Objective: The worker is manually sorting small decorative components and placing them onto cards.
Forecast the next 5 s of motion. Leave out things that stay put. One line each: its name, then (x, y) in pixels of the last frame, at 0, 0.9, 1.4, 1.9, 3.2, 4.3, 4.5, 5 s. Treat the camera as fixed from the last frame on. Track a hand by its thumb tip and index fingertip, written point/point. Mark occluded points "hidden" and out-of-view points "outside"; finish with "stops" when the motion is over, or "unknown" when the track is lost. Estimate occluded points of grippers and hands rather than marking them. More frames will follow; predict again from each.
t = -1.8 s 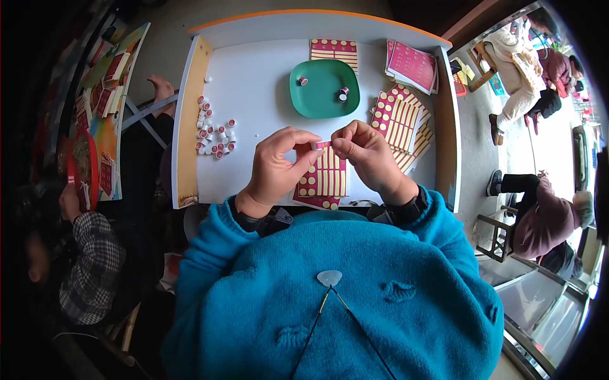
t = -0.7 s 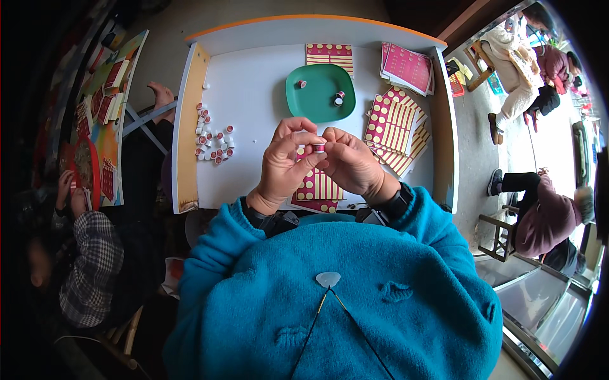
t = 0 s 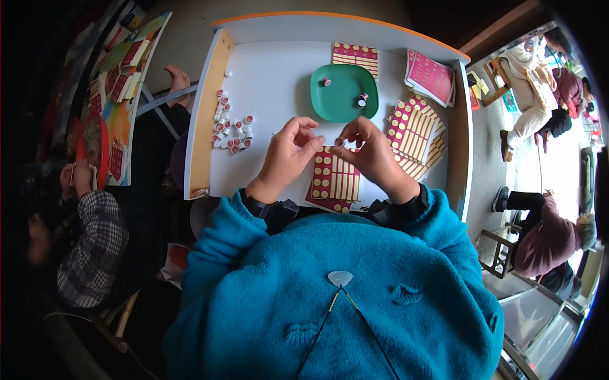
small white cap: (339, 142) (360, 92) stops
small white cap: hidden hidden (332, 157) (335, 151) hidden (341, 153) (344, 155) (349, 82)
magenta label strip: hidden hidden (372, 151) (342, 152) hidden (341, 153) (342, 156) hidden
left hand: (317, 141)/(312, 127) (332, 160)/(338, 151) (332, 160)/(337, 150) (330, 155)/(334, 143) (327, 157)/(338, 147) (336, 155)/(343, 145) (343, 162)/(348, 146) (313, 157)/(309, 132)
right hand: (333, 151)/(343, 133) (357, 162)/(357, 152) (367, 170)/(379, 164) (345, 154)/(366, 154) (337, 157)/(362, 156) (346, 155)/(354, 150) (349, 155)/(352, 147) (348, 130)/(365, 100)

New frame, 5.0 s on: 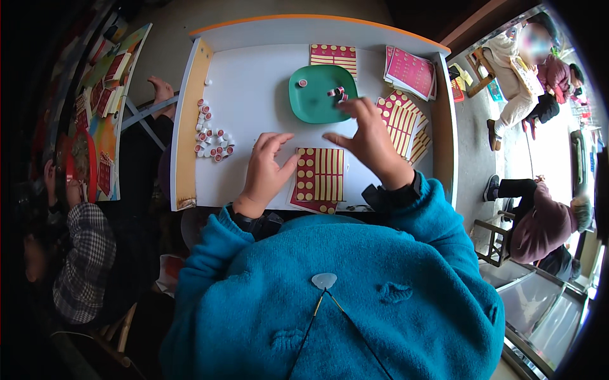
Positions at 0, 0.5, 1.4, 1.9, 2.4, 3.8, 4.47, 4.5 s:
magenta sticker sheet with yellow stripes: (320, 175) (322, 177) (393, 131) stops
left hand: (296, 159)/(291, 135) (299, 186)/(296, 140) (310, 177)/(311, 150) (312, 160)/(319, 147) (320, 162)/(318, 157) (287, 150)/(283, 143) (271, 144)/(263, 140) (279, 147)/(271, 143)
right hand: (329, 130)/(343, 99) (328, 173)/(333, 152) (335, 171)/(337, 155) (332, 157)/(330, 157) (329, 158)/(332, 152) (328, 182)/(337, 149) (332, 160)/(338, 137) (333, 156)/(338, 136)

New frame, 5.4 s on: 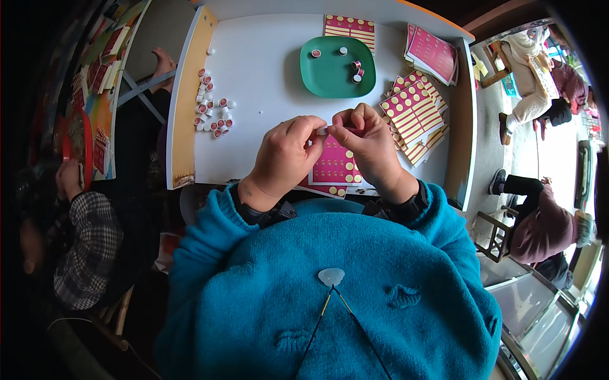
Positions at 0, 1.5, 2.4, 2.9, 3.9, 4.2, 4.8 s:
small white cap: (322, 132) (326, 138) (337, 49) stops
small white cap: hidden hidden (301, 124) (304, 128) (312, 135) (320, 133) (319, 133)
magenta label strip: hidden hidden hidden hidden (340, 136) (329, 132) (327, 132)
left hand: (319, 137)/(320, 125) (335, 145)/(335, 128) (293, 122)/(289, 115) (312, 138)/(314, 129) (310, 140)/(309, 131) (319, 140)/(318, 130) (313, 139)/(317, 129)
right hand: (331, 130)/(357, 127) (333, 134)/(337, 133) (340, 139)/(336, 122) (335, 151)/(328, 137) (343, 151)/(353, 146) (332, 134)/(356, 133) (334, 134)/(354, 136)

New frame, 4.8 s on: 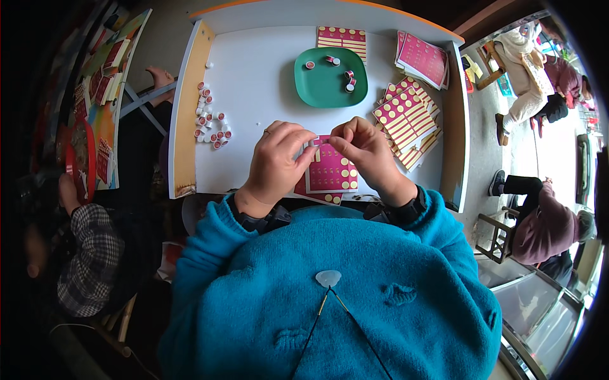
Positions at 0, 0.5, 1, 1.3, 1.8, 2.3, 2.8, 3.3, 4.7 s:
small white cap: (314, 142) (315, 139) (319, 141) (322, 129) (322, 62) stops
left hand: (308, 148)/(311, 137) (311, 142)/(311, 131) (322, 151)/(320, 135) (311, 143)/(307, 125) (233, 138)/(223, 134) (307, 147)/(306, 139) (311, 151)/(312, 141) (310, 150)/(313, 140) (319, 151)/(320, 137)
right hand: (328, 142)/(347, 144) (329, 145)/(336, 143) (326, 138)/(330, 136) (327, 133)/(327, 120) (330, 135)/(338, 106) (331, 146)/(327, 133) (331, 145)/(330, 137) (333, 140)/(331, 133) (330, 141)/(335, 138)

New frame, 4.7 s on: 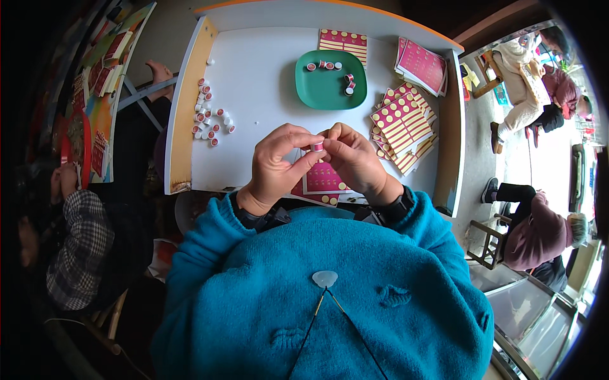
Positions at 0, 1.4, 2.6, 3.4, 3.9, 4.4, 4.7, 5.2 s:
small white cap: (317, 146) (318, 146) (344, 68) stops
magenta label strip: hidden hidden hidden (329, 141) (321, 143) (316, 140) (320, 145) hidden
left hand: (316, 153)/(318, 139) (314, 145)/(311, 132) (310, 143)/(305, 139) (314, 149)/(314, 136) (310, 148)/(312, 138) (304, 143)/(308, 131) (309, 146)/(315, 135) (308, 141)/(304, 121)
right hand: (327, 142)/(333, 140) (310, 156)/(324, 148) (330, 145)/(328, 135) (333, 143)/(353, 141) (325, 143)/(343, 142) (324, 148)/(335, 147) (326, 147)/(334, 143) (323, 136)/(324, 124)

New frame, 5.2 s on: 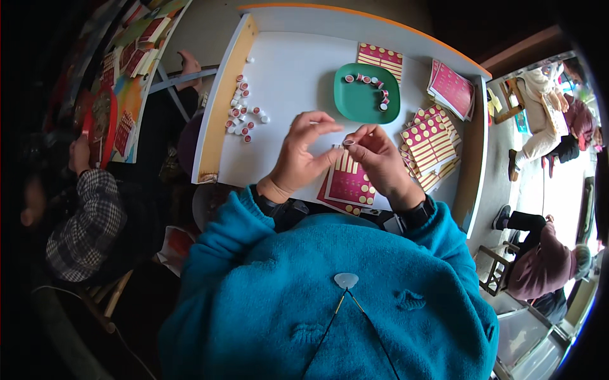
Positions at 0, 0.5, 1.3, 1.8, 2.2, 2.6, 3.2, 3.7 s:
small white cap: (348, 143) (374, 88) stops
small white cap: hidden hidden (346, 154) (343, 155) (344, 152) (337, 149) (336, 145) (338, 154)
small white cap: (265, 120) (266, 117) (300, 117) stops
left hand: (340, 149)/(339, 130) (267, 123)/(260, 115) (344, 157)/(346, 149) (342, 154)/(343, 147) (342, 154)/(345, 148) (339, 151)/(337, 144) (336, 144)/(333, 138) (338, 158)/(339, 148)
right hand: (356, 146)/(357, 136) (357, 147)/(371, 119) (364, 163)/(365, 152) (366, 160)/(367, 153) (360, 160)/(359, 153) (362, 158)/(365, 154) (357, 163)/(356, 150) (364, 172)/(372, 163)

